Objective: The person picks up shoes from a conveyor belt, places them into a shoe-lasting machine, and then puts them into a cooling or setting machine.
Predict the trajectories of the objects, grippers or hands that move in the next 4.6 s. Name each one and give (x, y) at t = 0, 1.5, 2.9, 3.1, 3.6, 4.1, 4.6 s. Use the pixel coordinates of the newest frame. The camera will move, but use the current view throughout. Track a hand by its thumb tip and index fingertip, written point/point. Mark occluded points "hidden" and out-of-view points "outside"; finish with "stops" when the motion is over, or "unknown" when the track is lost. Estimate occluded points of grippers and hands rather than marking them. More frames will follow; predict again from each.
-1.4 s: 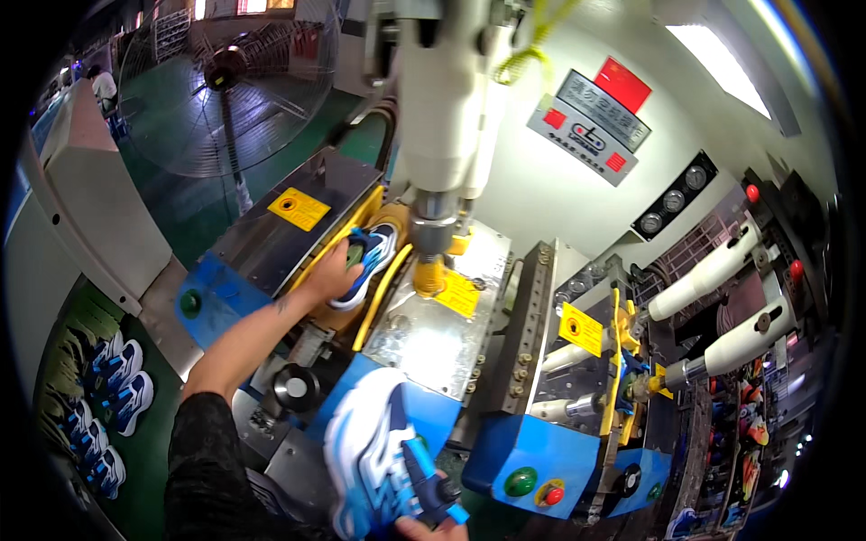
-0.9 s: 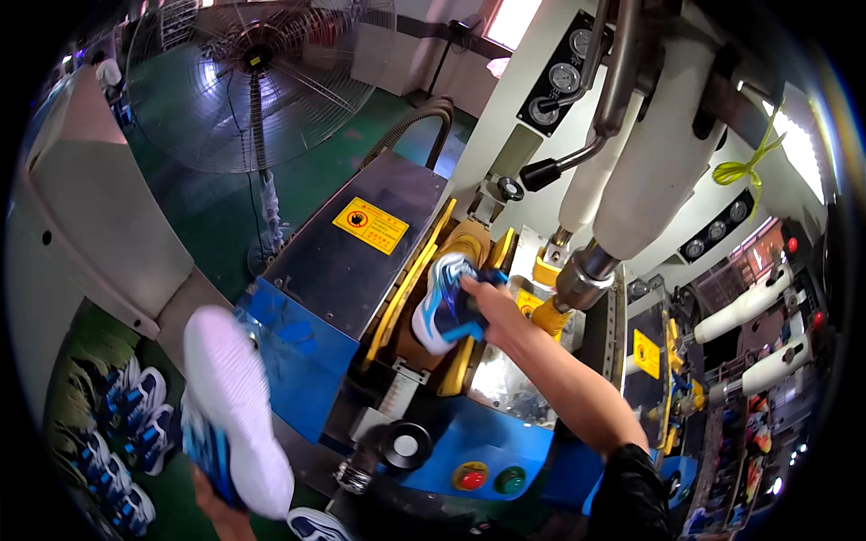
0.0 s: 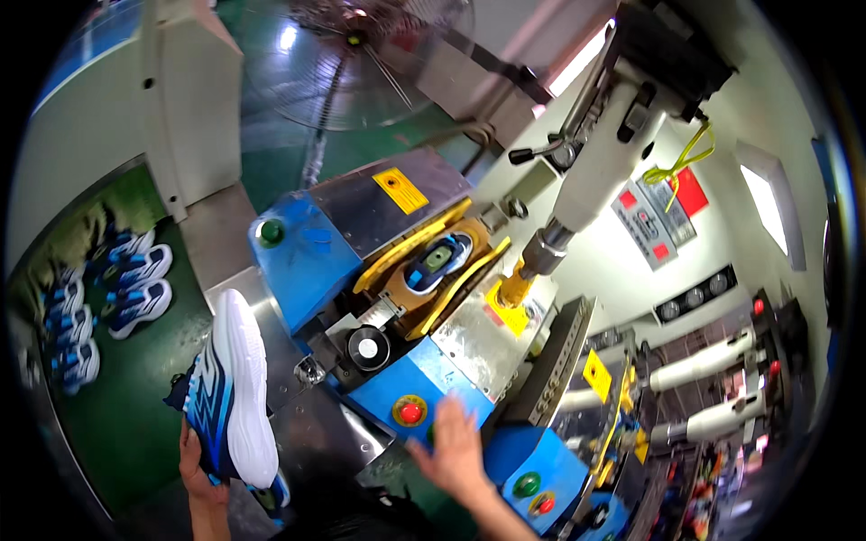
blue and white sneaker: (230, 392) outside hidden hidden hidden hidden hidden
blue and white sneaker: (271, 495) (218, 539) hidden hidden hidden hidden hidden
blue and white sneaker: (77, 367) (77, 367) (77, 367) (77, 367) (77, 410) hidden (385, 499)
left hand: (187, 430)/(193, 402) (197, 531)/(209, 529) (246, 536)/(251, 526) (133, 449)/(128, 439) (88, 450)/(80, 442) (53, 408)/(84, 407) outside/(342, 473)
right hand: (407, 432)/(432, 389) outside outside (199, 492)/(201, 471) (66, 401)/(58, 378) unknown

